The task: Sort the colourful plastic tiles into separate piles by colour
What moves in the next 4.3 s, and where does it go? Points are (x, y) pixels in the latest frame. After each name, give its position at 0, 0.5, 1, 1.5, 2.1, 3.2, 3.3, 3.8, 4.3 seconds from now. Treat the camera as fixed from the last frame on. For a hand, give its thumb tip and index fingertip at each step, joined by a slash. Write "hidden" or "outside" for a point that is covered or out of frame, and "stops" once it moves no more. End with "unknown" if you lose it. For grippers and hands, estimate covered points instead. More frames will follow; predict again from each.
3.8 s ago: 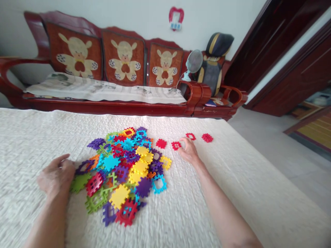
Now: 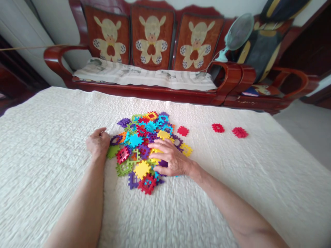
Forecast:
red window tile: (148, 183) (154, 185) (154, 165) (184, 132) (195, 128) (191, 129) (190, 129) (194, 131) (194, 130)
right hand: (156, 167)/(151, 158) (149, 201)/(139, 178) (150, 166)/(149, 159) (188, 132)/(186, 130) (193, 132)/(199, 125) (196, 133)/(193, 127) (196, 131)/(195, 126) stops

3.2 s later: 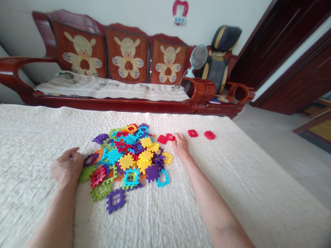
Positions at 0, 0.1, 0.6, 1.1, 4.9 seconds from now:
red window tile: (170, 137) (170, 137) (173, 139) (174, 138) (194, 132)
right hand: (174, 140)/(172, 135) (174, 138)/(173, 134) (174, 141)/(175, 132) (173, 140)/(176, 133) (189, 135)/(198, 129)

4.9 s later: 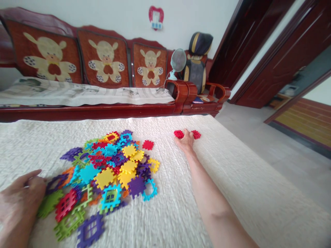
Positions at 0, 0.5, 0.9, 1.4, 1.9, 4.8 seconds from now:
red window tile: (66, 205) (66, 205) (66, 205) (66, 205) (72, 209) (179, 133)
right hand: (175, 137)/(183, 130) (163, 146)/(162, 142) (136, 167)/(132, 168) (87, 194)/(75, 196) (75, 214)/(66, 212) (176, 134)/(181, 130)

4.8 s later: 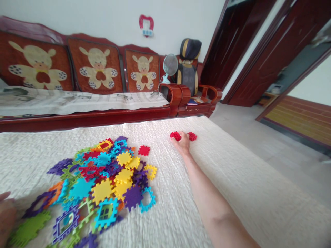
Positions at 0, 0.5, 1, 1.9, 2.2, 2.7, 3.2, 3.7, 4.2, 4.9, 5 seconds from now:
right hand: (173, 137)/(178, 132) (173, 137)/(177, 133) (172, 137)/(174, 130) (138, 151)/(133, 149) (99, 180)/(92, 175) (96, 173)/(95, 170) (96, 158)/(99, 153) (95, 195)/(93, 186) (98, 192)/(97, 183) (103, 192)/(101, 176) (107, 186)/(103, 177)

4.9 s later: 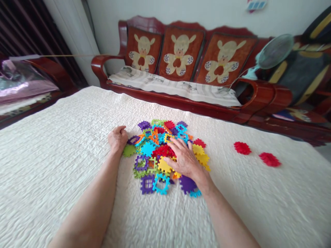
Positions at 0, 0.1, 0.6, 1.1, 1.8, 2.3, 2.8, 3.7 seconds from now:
red open-frame tile: hidden hidden hidden hidden (181, 153) (181, 153) (178, 152) (214, 152)
right hand: (166, 156)/(167, 145) (170, 154)/(169, 146) (181, 152)/(173, 148) (181, 150)/(175, 152) (194, 170)/(188, 165) (185, 156)/(181, 149) (181, 152)/(176, 148) (210, 153)/(216, 149)

